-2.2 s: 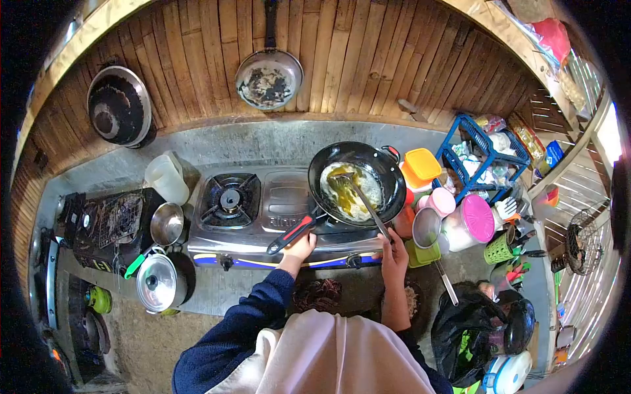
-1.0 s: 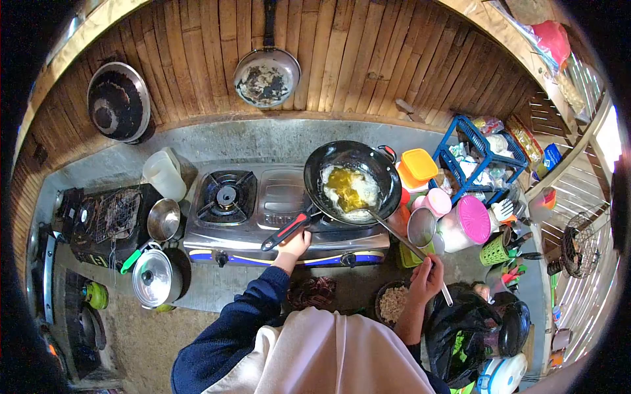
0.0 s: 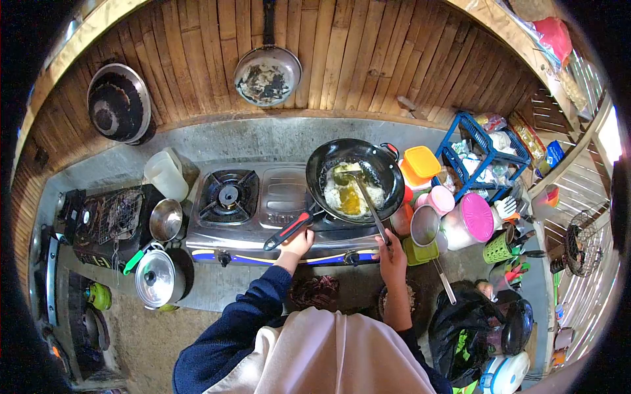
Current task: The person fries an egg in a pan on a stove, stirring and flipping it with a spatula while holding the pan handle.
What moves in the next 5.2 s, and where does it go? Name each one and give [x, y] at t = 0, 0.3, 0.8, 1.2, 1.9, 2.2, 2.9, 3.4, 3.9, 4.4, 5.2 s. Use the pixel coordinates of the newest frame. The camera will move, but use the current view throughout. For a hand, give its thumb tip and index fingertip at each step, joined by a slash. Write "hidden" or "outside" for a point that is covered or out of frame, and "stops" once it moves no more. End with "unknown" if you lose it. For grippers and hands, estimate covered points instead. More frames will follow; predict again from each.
long metal spatula: [368, 201] [376, 209] [392, 227] [386, 211] [372, 196] [370, 197] [391, 219] [381, 208] [380, 202] [403, 220] [383, 207]
right hand: [381, 243]/[387, 231] [399, 247]/[403, 237] [429, 258]/[429, 251] [410, 243]/[411, 236] [395, 230]/[396, 221] [389, 229]/[391, 222] [422, 257]/[421, 250] [400, 244]/[404, 234] [402, 236]/[403, 227] [445, 249]/[443, 244] [408, 241]/[409, 231]

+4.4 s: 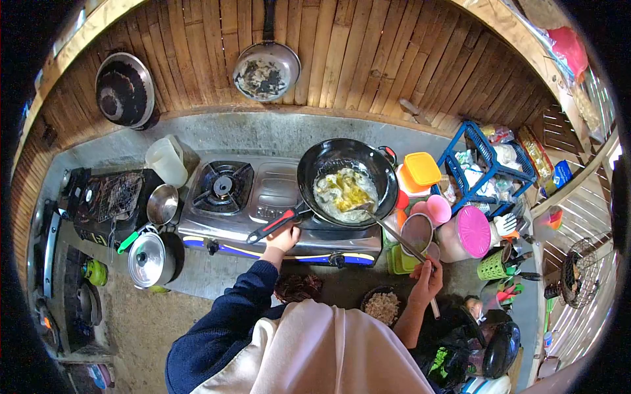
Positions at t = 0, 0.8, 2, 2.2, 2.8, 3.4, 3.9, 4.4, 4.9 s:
long metal spatula: [387, 228] [369, 212] [367, 212] [362, 207] [379, 227] [375, 223] [361, 205] [369, 216] [384, 233]
right hand: [428, 263]/[427, 258] [391, 250]/[394, 240] [392, 254]/[393, 246] [378, 248]/[382, 237] [418, 262]/[419, 256] [411, 260]/[412, 254] [386, 240]/[386, 232] [395, 251]/[397, 245] [428, 264]/[426, 259]

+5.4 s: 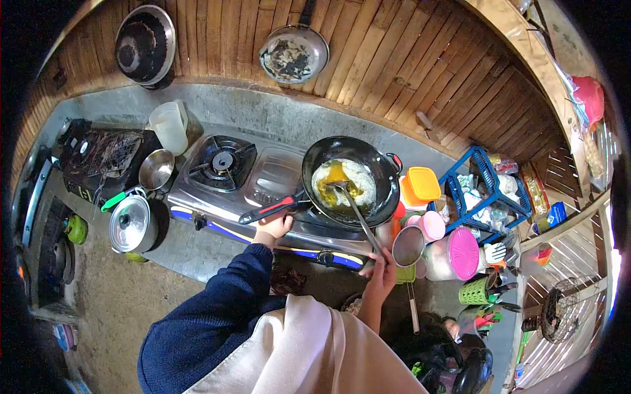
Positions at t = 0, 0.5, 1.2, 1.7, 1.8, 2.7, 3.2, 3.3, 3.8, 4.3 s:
long metal spatula: [358, 214] [361, 208] [387, 239] [362, 216] [357, 211] [375, 227] [377, 234] [376, 231] [363, 208] [371, 217]
right hand: [383, 259]/[384, 251] [373, 253]/[378, 241] [424, 279]/[423, 270] [382, 260]/[385, 251] [374, 255]/[377, 245] [397, 263]/[402, 253] [399, 272]/[406, 265] [395, 268]/[402, 261] [372, 251]/[379, 242] [389, 259]/[392, 251]

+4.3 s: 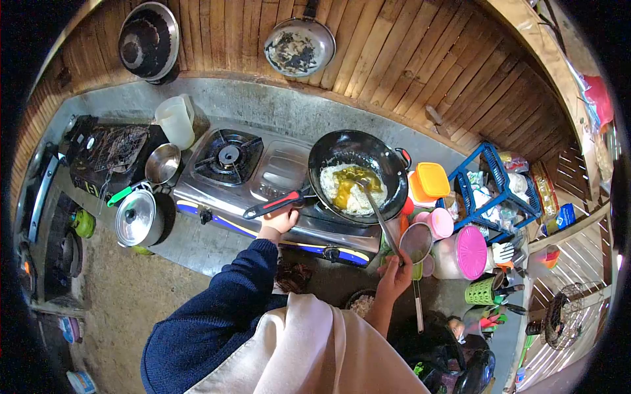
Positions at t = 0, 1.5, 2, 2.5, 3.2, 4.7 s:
long metal spatula: [378, 214] [368, 206] [372, 208] [386, 233] [373, 204] [386, 221]
right hand: [395, 257]/[398, 249] [383, 247]/[391, 236] [386, 253]/[391, 243] [417, 276]/[421, 268] [386, 248]/[392, 237] [408, 263]/[410, 256]

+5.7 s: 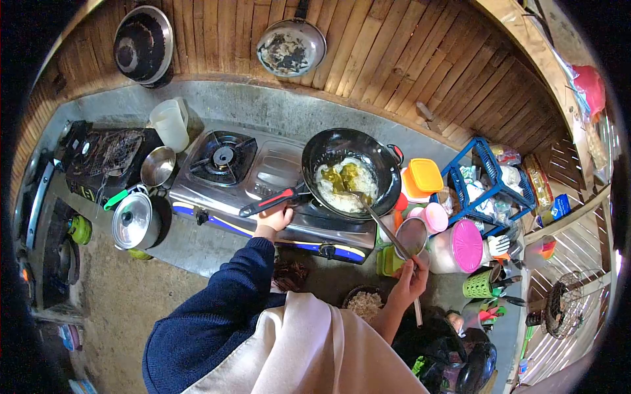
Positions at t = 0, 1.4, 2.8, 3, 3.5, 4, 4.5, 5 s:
long metal spatula: [381, 223] [361, 201] [395, 235] [388, 227] [358, 205] [365, 209] [376, 229] [369, 218]
right hand: [410, 262]/[413, 257] [368, 247]/[374, 235] [436, 276]/[435, 270] [422, 267]/[421, 261] [369, 252]/[373, 239] [378, 254]/[385, 242] [398, 269]/[405, 259] [379, 263]/[387, 253]

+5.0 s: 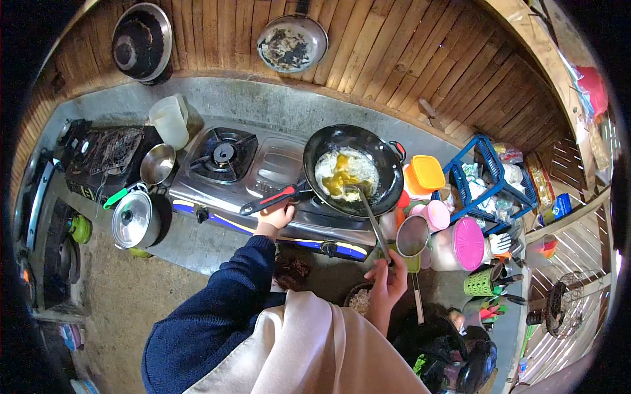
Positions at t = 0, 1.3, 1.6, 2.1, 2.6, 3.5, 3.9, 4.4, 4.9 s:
long metal spatula: [372, 217] [367, 210] [371, 226] [358, 212] [356, 195] [368, 190] [382, 218] [381, 214] [365, 192]
right hand: [382, 262]/[390, 252] [377, 258]/[385, 247] [389, 268]/[398, 258] [371, 260]/[377, 249] [363, 237]/[370, 224] [380, 223]/[383, 213] [401, 250]/[401, 243] [398, 249]/[398, 242] [365, 228]/[371, 217]

